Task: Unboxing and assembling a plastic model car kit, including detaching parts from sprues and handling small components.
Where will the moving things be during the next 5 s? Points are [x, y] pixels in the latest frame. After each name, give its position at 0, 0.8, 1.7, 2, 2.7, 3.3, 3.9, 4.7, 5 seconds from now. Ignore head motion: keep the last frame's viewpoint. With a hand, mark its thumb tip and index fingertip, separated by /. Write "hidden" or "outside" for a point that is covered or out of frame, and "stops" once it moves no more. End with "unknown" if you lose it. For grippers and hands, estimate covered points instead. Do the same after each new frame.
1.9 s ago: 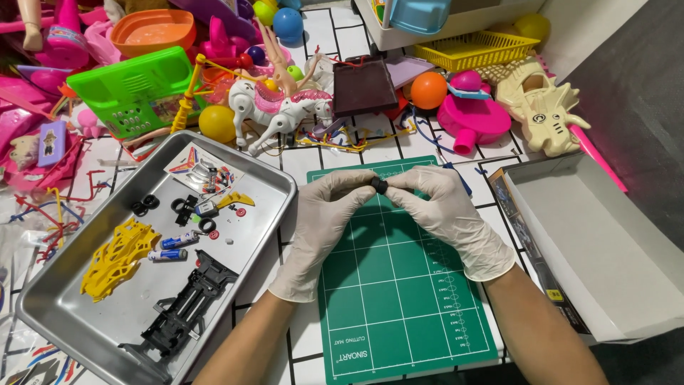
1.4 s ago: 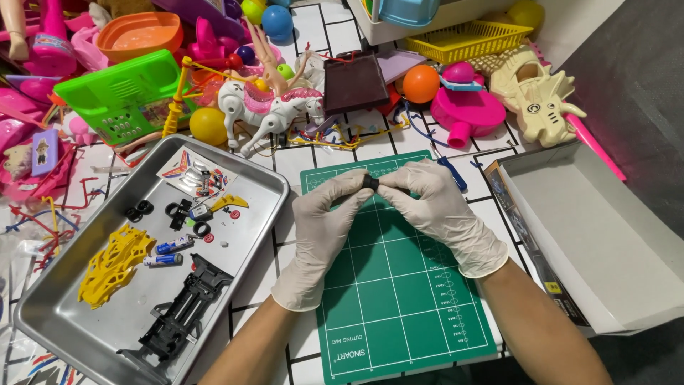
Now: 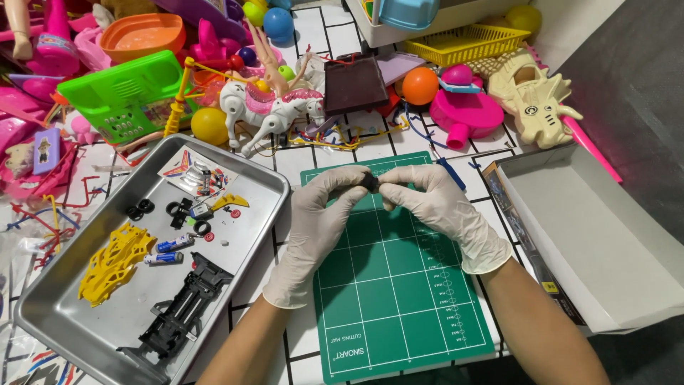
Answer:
right hand: [380, 190]/[372, 195] [373, 195]/[365, 200] [376, 183]/[374, 189] [374, 190]/[371, 200] [375, 181]/[369, 184] [373, 181]/[366, 181] [372, 182]/[367, 186] [375, 183]/[366, 181] [375, 188]/[370, 187]

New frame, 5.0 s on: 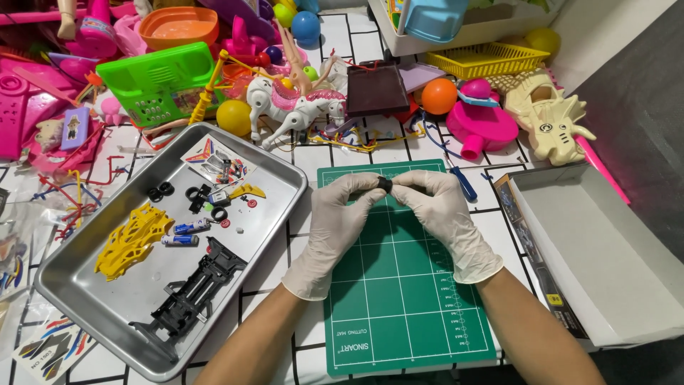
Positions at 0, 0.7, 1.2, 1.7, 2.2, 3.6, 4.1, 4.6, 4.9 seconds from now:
right hand: [392, 190]/[387, 189] [388, 190]/[383, 190] [392, 181]/[389, 180] [392, 184]/[387, 185] [393, 185]/[390, 189] [398, 186]/[391, 192] [396, 187]/[388, 197] [398, 181]/[395, 185] [396, 193]/[392, 202]

